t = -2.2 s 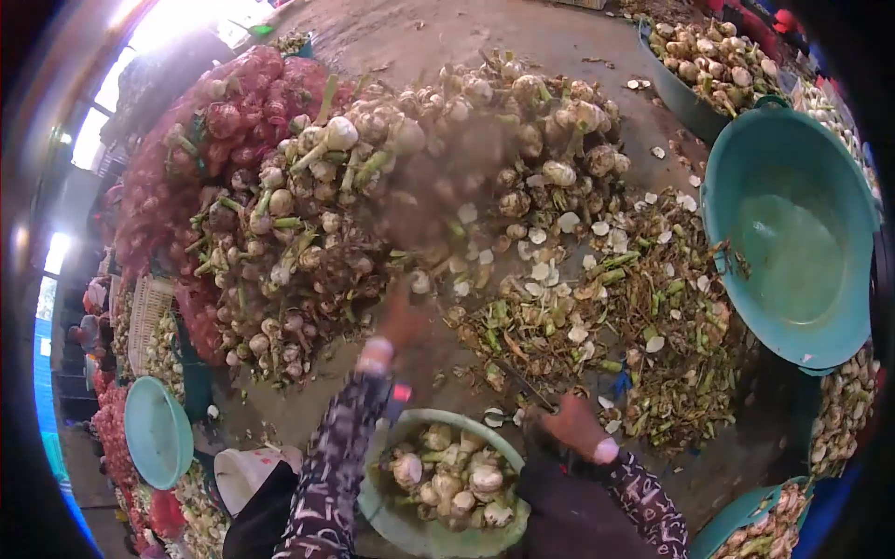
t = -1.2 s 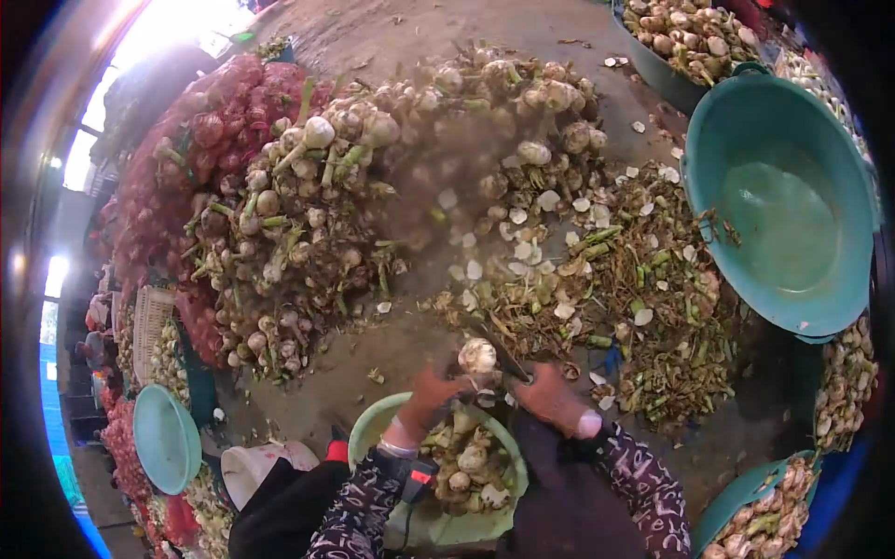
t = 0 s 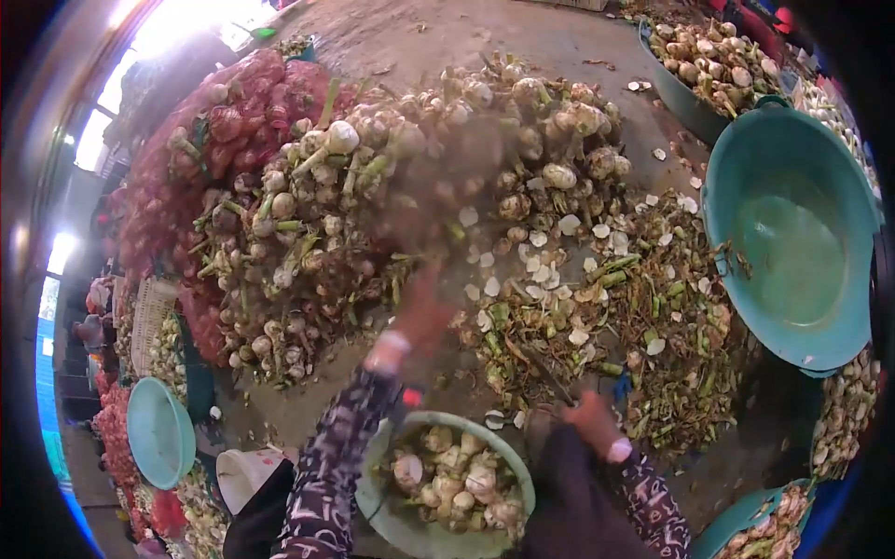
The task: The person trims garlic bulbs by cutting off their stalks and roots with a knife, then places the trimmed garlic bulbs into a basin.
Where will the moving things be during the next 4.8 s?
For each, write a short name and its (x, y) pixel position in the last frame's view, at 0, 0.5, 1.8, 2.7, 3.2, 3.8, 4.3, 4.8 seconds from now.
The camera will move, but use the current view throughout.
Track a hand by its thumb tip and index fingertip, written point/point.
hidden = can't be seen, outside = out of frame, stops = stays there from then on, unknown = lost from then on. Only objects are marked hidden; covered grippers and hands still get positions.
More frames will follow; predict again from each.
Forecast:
knife: (545, 375) (538, 368) (558, 376) (559, 380) (543, 394) (512, 380) (481, 403) (559, 362)
garlic bulb: hidden (469, 325) (472, 355) (485, 362) hidden hidden hidden hidden
garlic bulb: hidden hidden hidden hidden (395, 276) (479, 363) (474, 388) (469, 382)
left hand: (458, 295)/(442, 262) (458, 333)/(455, 302) (482, 372)/(476, 341) (473, 361)/(503, 362) (406, 294)/(380, 270) (462, 383)/(470, 361) (486, 418)/(483, 382) (486, 398)/(479, 372)
right hand: (562, 410)/(572, 397) (554, 402)/(558, 384) (557, 392)/(568, 379) (533, 385)/(547, 372) (552, 419)/(567, 412) (522, 398)/(534, 375) (513, 423)/(527, 405) (569, 393)/(577, 382)

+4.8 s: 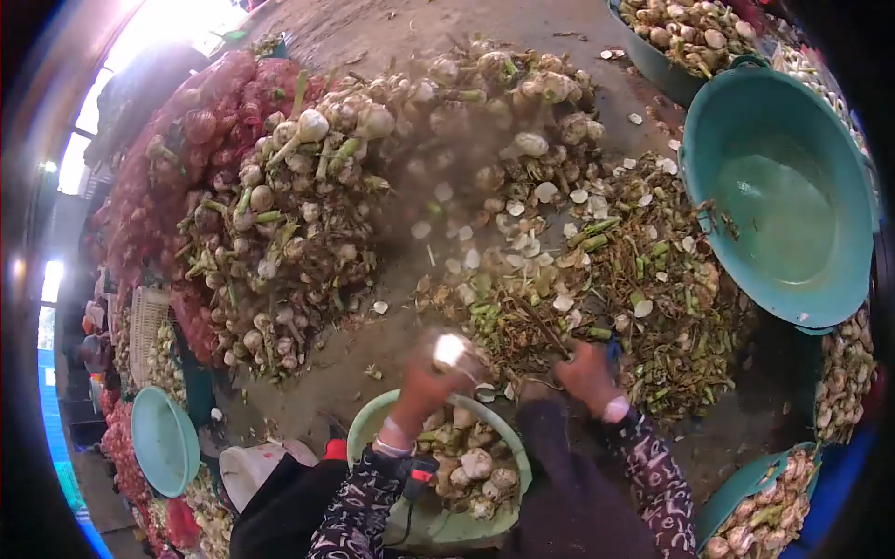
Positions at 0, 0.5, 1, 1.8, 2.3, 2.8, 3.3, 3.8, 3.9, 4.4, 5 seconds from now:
knife: (543, 328) (488, 374) (540, 366) (498, 359) (474, 384) (571, 339) (514, 316) (527, 363) (526, 368) (529, 372) (479, 356)
garlic bulb: (450, 352) (440, 376) hidden hidden hidden hidden hidden hidden hidden hidden hidden
garlic bulb: hidden hidden hidden (467, 361) (464, 369) (467, 386) (428, 365) hidden hidden hidden hidden
left hand: (468, 367)/(460, 342) (442, 379)/(464, 365) (400, 236)/(391, 218) (473, 386)/(478, 363) (483, 394)/(480, 367) (484, 412)/(474, 365) (421, 358)/(436, 350) (410, 369)/(394, 330) (366, 303)/(347, 275) (363, 305)/(353, 289) (440, 357)/(439, 326)
right hand: (555, 359)/(563, 348) (519, 385)/(532, 372) (550, 392)/(563, 382) (509, 378)/(519, 360) (504, 399)/(519, 378) (569, 351)/(581, 343) (513, 350)/(523, 337) (541, 388)/(551, 380) (538, 392)/(553, 383) (531, 396)/(548, 388) (483, 368)/(500, 354)

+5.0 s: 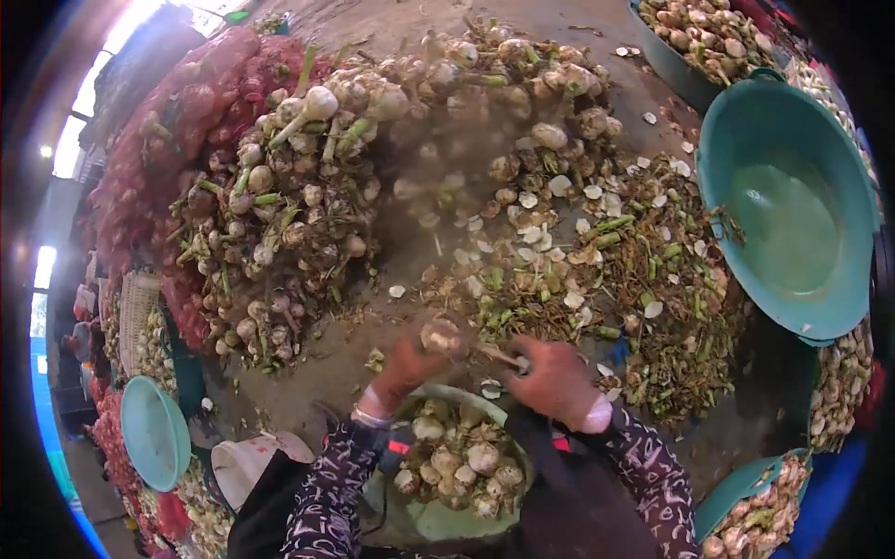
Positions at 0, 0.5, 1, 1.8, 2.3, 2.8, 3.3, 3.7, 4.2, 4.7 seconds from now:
knife: (496, 355) (513, 337) (527, 322) (531, 369) (506, 349) (453, 365) (507, 346) (538, 334) (544, 354) (549, 371)
garlic bulb: (441, 337) (466, 403) (432, 353) hidden hidden hidden hidden hidden hidden hidden
garlic bulb: (355, 246) (355, 246) (355, 246) (359, 244) (393, 300) (453, 340) (490, 406) (462, 339) (491, 419) hidden
left hand: (453, 355)/(451, 321) (491, 416)/(488, 377) (412, 347)/(429, 338) (383, 254)/(365, 247) (402, 313)/(383, 291) (466, 364)/(452, 324) (499, 426)/(502, 388) (436, 332)/(458, 323) (492, 438)/(509, 404) (397, 249)/(389, 238)
right hand: (501, 368)/(518, 353) (539, 366)/(543, 347) (534, 352)/(541, 336) (541, 393)/(551, 384) (519, 375)/(528, 367) (492, 382)/(509, 360) (543, 344)/(552, 331) (548, 362)/(554, 349) (541, 377)/(551, 368) (563, 399)/(571, 389)

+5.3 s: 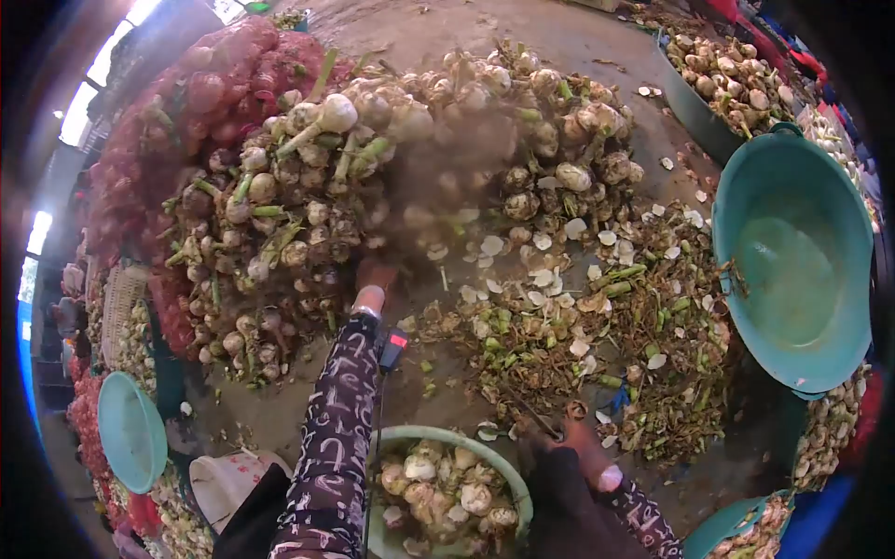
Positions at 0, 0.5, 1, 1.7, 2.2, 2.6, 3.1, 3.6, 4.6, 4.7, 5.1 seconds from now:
knife: (534, 416) (537, 401) (485, 419) (559, 364) (556, 420) (559, 404) (544, 387) (558, 416) (565, 417) (566, 415) (517, 401)
garlic bulb: hidden (461, 360) (475, 404) (452, 403) hidden hidden hidden hidden hidden hidden hidden
garlic bulb: hidden hidden hidden hidden hidden (445, 253) (476, 398) (487, 394) hidden hidden hidden
left hand: (394, 264)/(369, 252) (459, 380)/(457, 344) (485, 420)/(489, 404) (423, 384)/(447, 373) (445, 309)/(427, 260) (464, 278)/(452, 267) (482, 392)/(480, 378) (496, 416)/(493, 373) (447, 229)/(418, 223) (447, 243)/(418, 229) (498, 395)/(489, 345)
right hand: (542, 442)/(557, 434) (535, 415)/(546, 399) (517, 428)/(528, 408) (559, 395)/(564, 379) (564, 445)/(579, 440) (563, 427)/(571, 414) (547, 397)/(554, 384) (557, 426)/(566, 412) (569, 443)/(582, 431) (572, 441)/(585, 432) (541, 432)/(555, 405)

